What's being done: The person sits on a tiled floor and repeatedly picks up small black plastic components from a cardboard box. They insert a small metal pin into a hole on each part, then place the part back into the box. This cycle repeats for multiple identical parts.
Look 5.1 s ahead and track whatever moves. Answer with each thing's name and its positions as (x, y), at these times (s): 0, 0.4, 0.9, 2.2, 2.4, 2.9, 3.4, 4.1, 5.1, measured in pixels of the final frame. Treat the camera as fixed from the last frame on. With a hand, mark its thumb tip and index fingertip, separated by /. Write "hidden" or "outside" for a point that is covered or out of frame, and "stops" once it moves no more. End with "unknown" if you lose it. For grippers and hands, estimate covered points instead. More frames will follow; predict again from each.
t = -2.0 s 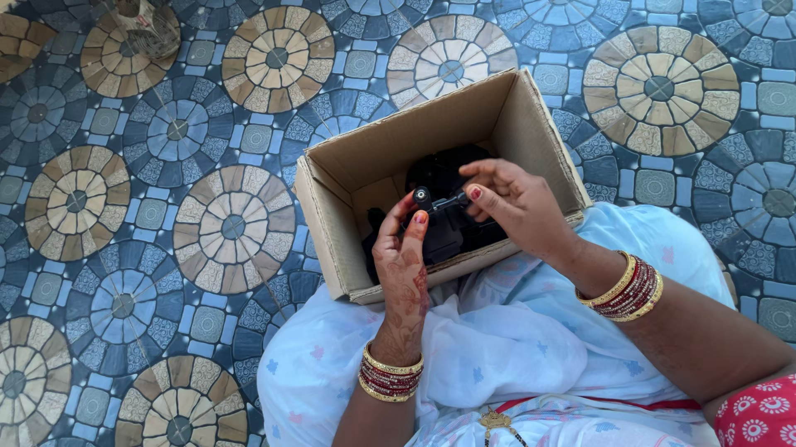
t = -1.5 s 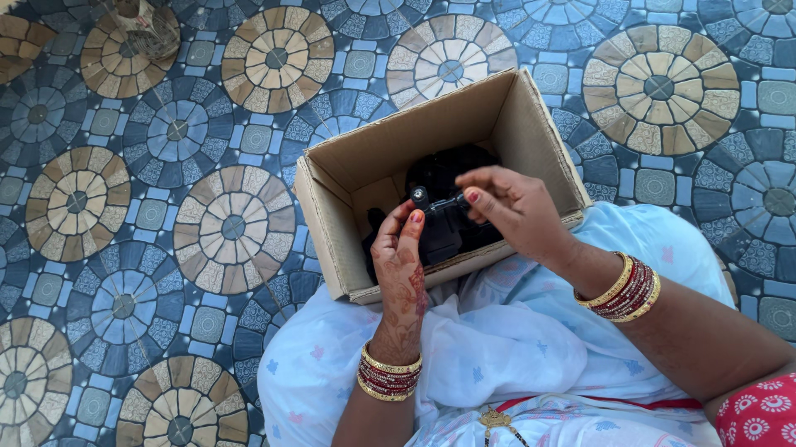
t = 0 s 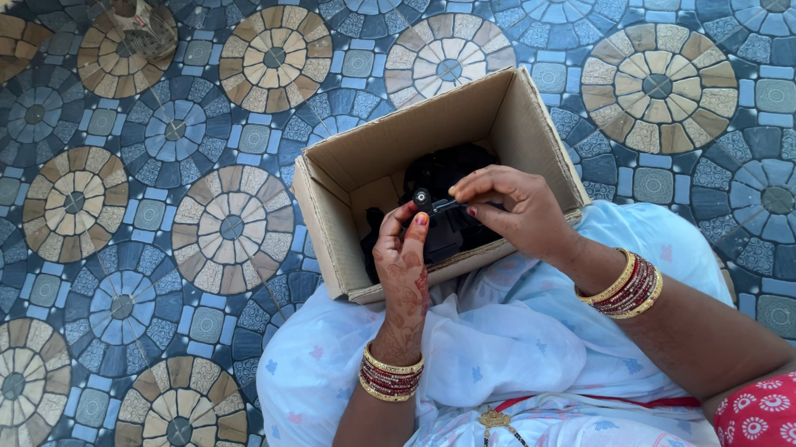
right hand: (473, 210)/(463, 200) (473, 201)/(464, 194) (470, 212)/(465, 204) (463, 219)/(459, 207) (465, 198)/(467, 209) (468, 195)/(468, 198) (471, 196)/(472, 188) (466, 209)/(458, 202) (468, 192)/(462, 198)

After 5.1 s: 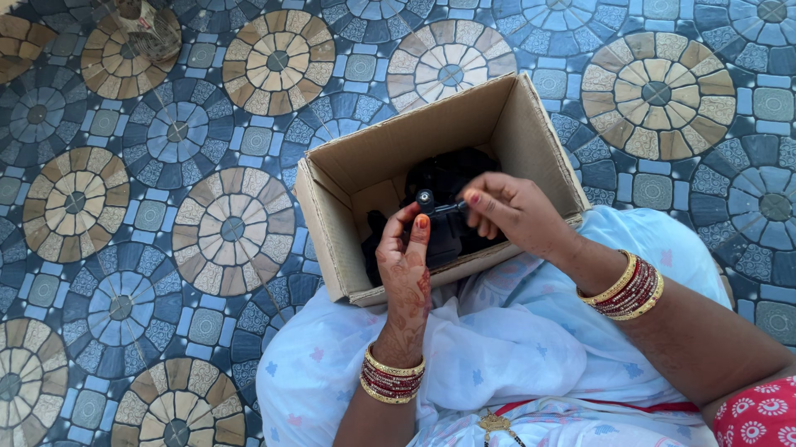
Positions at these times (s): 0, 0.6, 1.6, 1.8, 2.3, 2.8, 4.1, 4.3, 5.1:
black plastic mount with strap: (440, 231) (440, 230) (473, 258) (479, 254) (472, 257) (465, 276) (421, 246) (380, 233) (352, 220)
left hand: (422, 218)/(422, 207) (420, 217)/(422, 205) (466, 236)/(473, 227) (479, 237)/(465, 220) (463, 235)/(476, 233) (429, 222)/(467, 244) (395, 231)/(406, 222) (327, 228)/(356, 210) (298, 221)/(324, 197)
right hand: (469, 196)/(462, 202) (462, 219)/(454, 198) (468, 227)/(489, 228) (479, 199)/(487, 221) (465, 230)/(492, 229) (459, 284)/(487, 248) (522, 147)/(518, 189) (500, 139)/(504, 144) (453, 243)/(413, 235)

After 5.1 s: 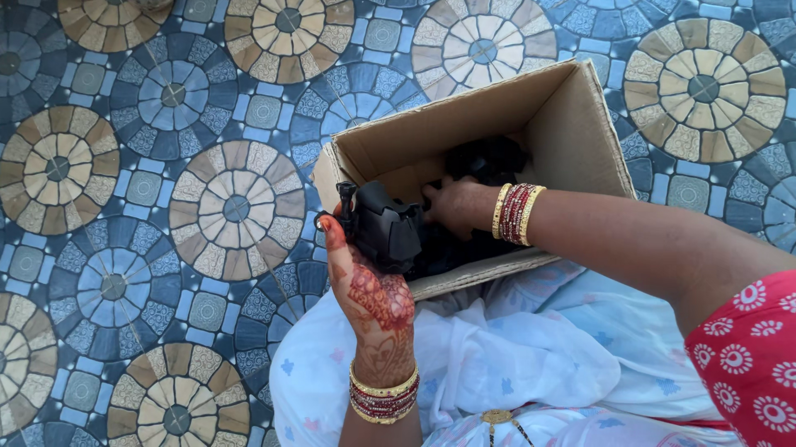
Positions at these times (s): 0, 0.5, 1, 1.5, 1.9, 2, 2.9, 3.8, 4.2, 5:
black plastic mount with strap: (381, 226) (377, 224) (372, 225) (364, 225) (362, 226) (361, 224) (379, 228) (373, 221) (378, 219) (378, 228)
black plastic mount with strap: (513, 219) (513, 219) (513, 219) (486, 225) (487, 216) (476, 207) (478, 237) (465, 153) (476, 132) (445, 194)
black strap bundle: (483, 164) (482, 125) (483, 145) (483, 137) stops
left hand: (324, 227)/(351, 199) (316, 226)/(347, 197) (304, 231)/(337, 198) (301, 230)/(329, 204) (295, 232)/(326, 199) (296, 229)/(327, 196) (317, 230)/(342, 204) (310, 224)/(337, 198) (312, 223)/(339, 198) (321, 226)/(346, 201)
right hand: (472, 236)/(430, 223) (533, 136)/(512, 121) (522, 161)/(493, 149) (524, 255)/(502, 250) (476, 187)/(482, 180) (477, 164)/(483, 156) (479, 249)/(426, 226) (462, 125)/(453, 98) (451, 183)/(439, 175) (470, 236)/(457, 231)

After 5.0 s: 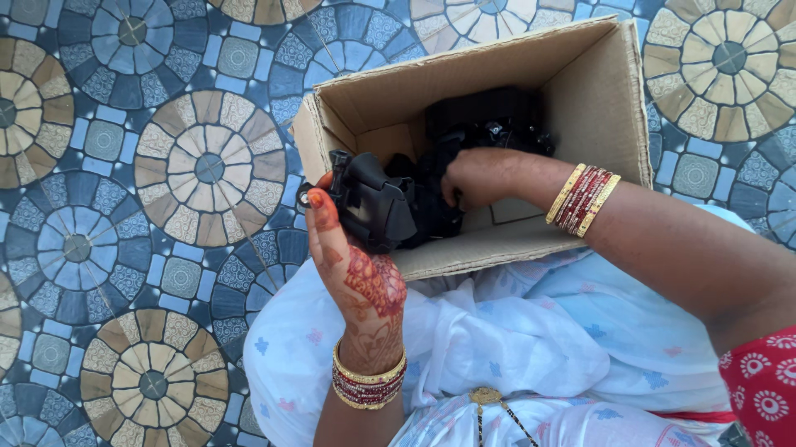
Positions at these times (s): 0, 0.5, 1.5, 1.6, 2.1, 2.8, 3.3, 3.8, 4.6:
black plastic mount with strap: (371, 202) (411, 223) (456, 229) (441, 219) (408, 188) stops
black plastic mount with strap: (442, 164) (520, 159) (499, 176) (505, 176) (484, 225) (486, 246) (466, 259) (480, 240) (475, 247)
black thumbscrew with metal pin: hidden (530, 120) (528, 164) (534, 164) (491, 205) (485, 212) (471, 240) (489, 204) (490, 215)
left hand: (309, 199)/(336, 172) (367, 198)/(386, 184) (463, 220)/(451, 191) (435, 210)/(409, 178) (494, 239)/(473, 191) (484, 235)/(482, 213) (427, 208)/(460, 226) (464, 221)/(461, 184) (454, 215)/(470, 203)
right hand: (466, 209)/(452, 203) (561, 112)/(550, 119) (517, 181)/(506, 139) (519, 183)/(510, 142) (507, 206)/(485, 195) (500, 212)/(504, 207) (484, 262)/(487, 231) (503, 218)/(501, 199) (506, 213)/(493, 191)

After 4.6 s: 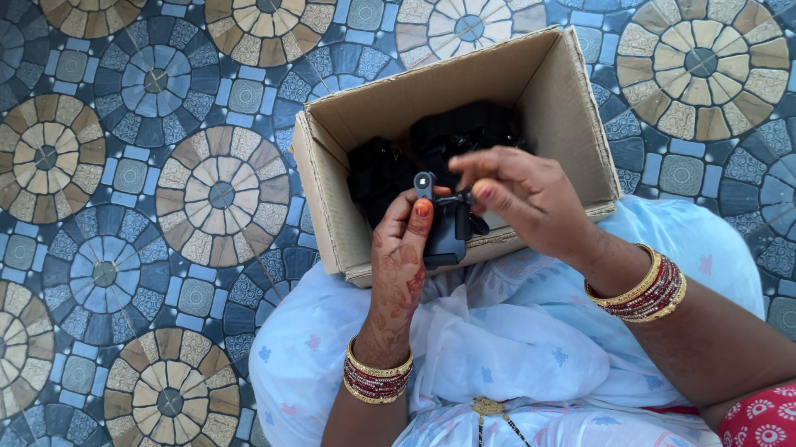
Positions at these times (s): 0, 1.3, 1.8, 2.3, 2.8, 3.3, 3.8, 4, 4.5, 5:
black plastic mount with strap: (442, 226) (441, 222) (441, 219) (438, 215) (449, 228) (463, 213) stops
black thumbscrew with metal pin: (456, 199) (454, 197) (461, 194) (470, 183) (511, 177) hidden hidden hidden hidden hidden
left hand: (426, 203)/(443, 193) (420, 198)/(432, 186) (412, 197)/(427, 181) (413, 200)/(422, 179) (426, 210)/(436, 190) (476, 233)/(446, 184) (451, 208)/(453, 183) (440, 205)/(444, 182) (459, 216)/(443, 182) (442, 211)/(438, 187)
right hand: (470, 196)/(458, 177) (478, 208)/(487, 193) (475, 191)/(482, 175) (484, 180)/(492, 170) (503, 153)/(491, 156) (470, 203)/(465, 178) (478, 184)/(467, 169) (475, 189)/(473, 166) (466, 217)/(453, 194) (472, 208)/(474, 189)

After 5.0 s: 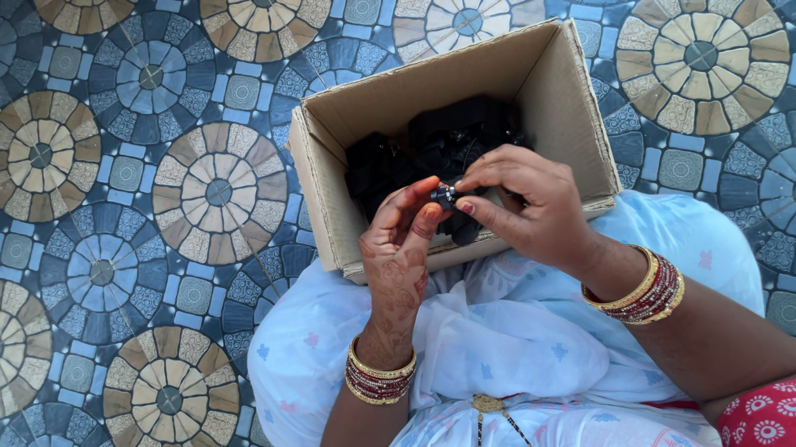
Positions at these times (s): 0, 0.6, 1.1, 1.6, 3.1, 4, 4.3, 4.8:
left hand: (435, 208)/(432, 183) (446, 222)/(436, 194) (438, 212)/(429, 192) (437, 203)/(435, 192) (417, 210)/(425, 205) (451, 223)/(438, 207) (436, 219)/(439, 210) (461, 225)/(452, 188)
right hand: (465, 204)/(467, 185) (465, 210)/(464, 198) (455, 221)/(450, 188) (464, 215)/(453, 194) (452, 238)/(456, 209) (461, 213)/(482, 217) (450, 254)/(480, 231) (458, 216)/(474, 212)

